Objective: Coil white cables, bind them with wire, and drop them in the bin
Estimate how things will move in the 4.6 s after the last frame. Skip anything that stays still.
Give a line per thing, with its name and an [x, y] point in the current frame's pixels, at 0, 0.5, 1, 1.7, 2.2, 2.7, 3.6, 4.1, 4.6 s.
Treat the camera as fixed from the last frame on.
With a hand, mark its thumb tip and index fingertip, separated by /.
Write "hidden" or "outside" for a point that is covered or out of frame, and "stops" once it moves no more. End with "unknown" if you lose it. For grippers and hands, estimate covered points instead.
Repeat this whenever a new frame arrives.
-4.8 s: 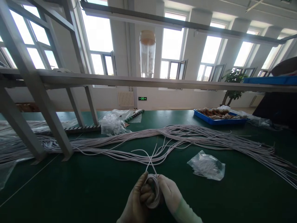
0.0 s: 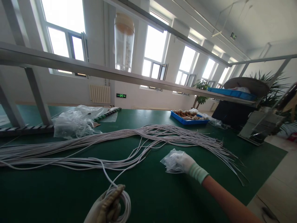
coiled white cable: hidden [117, 206] [117, 206] [118, 207] [118, 208] [119, 210] [120, 215] [121, 211] [121, 209]
small clear plastic bag: [174, 160] [175, 161] [174, 157] stops
white twist tie: hidden hidden hidden hidden hidden [172, 172] [121, 212] [130, 190] [131, 189]
right hand: [175, 166]/[172, 161] [182, 163]/[179, 162] unknown

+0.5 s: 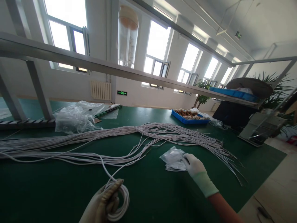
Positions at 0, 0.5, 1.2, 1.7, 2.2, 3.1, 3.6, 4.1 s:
coiled white cable: [117, 201] [117, 201] [118, 201] [118, 203] [118, 205] [120, 209] [121, 205] [121, 204]
small clear plastic bag: [174, 159] [174, 155] [173, 151] stops
white twist tie: hidden hidden hidden hidden [172, 169] [122, 206] [130, 186] [131, 184]

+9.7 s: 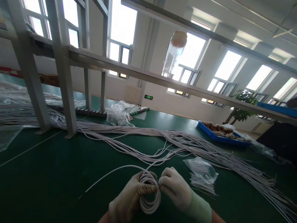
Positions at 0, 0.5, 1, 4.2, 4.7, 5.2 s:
coiled white cable: [150, 193] [148, 190] [150, 188] [143, 184] stops
white twist tie: [158, 186] [157, 181] [159, 186] hidden hidden hidden
left hand: [155, 186]/[152, 176] [154, 182]/[151, 173] [159, 189]/[157, 180] [146, 174]/[144, 171] [144, 177]/[141, 171] [145, 174]/[142, 170]
right hand: [162, 188]/[159, 189] [164, 178]/[160, 177] [158, 184]/[159, 190] [148, 182]/[146, 174] [148, 185]/[150, 173] [148, 182]/[147, 175]

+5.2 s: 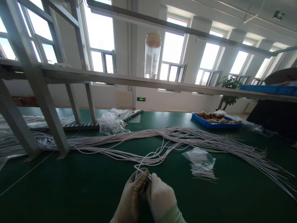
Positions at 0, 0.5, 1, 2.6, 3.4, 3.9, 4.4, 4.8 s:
coiled white cable: [144, 186] [145, 187] [147, 189] [151, 193] [153, 197] stops
white twist tie: hidden hidden hidden [163, 184] [155, 190] [155, 184] [155, 181] [158, 178]
left hand: [144, 176]/[142, 173] [147, 189]/[143, 176] [147, 173]/[147, 174] [152, 200]/[149, 178] [152, 182]/[152, 180] [153, 188]/[151, 179] [152, 178]/[153, 178] [153, 178]/[154, 177]
right hand: [150, 183]/[148, 177] [152, 182]/[146, 174] [153, 180]/[147, 179] [173, 189]/[168, 187] [161, 188]/[155, 181] [155, 187]/[151, 176] [156, 176]/[152, 176] [167, 163]/[161, 167]

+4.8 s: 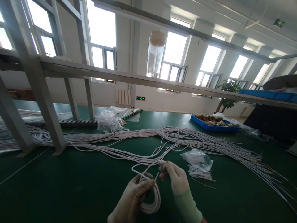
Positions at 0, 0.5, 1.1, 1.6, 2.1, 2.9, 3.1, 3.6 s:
coiled white cable: [150, 196] [148, 200] [153, 197] [153, 194] [157, 196] [158, 202] [155, 197] [156, 200]
white twist tie: [156, 178] [155, 183] [161, 191] [162, 186] [164, 192] [163, 192] [163, 188] [164, 192]
left hand: [152, 177]/[152, 177] [151, 180]/[151, 179] [163, 197]/[160, 184] [162, 190]/[158, 183] [166, 201]/[164, 193] [165, 197]/[164, 194] [161, 191]/[159, 184] [164, 194]/[162, 187]
right hand: [166, 163]/[159, 167] [158, 186]/[154, 185] [162, 192]/[163, 197] [162, 184]/[162, 186] [163, 192]/[166, 197] [162, 191]/[165, 197] [166, 187]/[165, 185] [163, 189]/[163, 196]

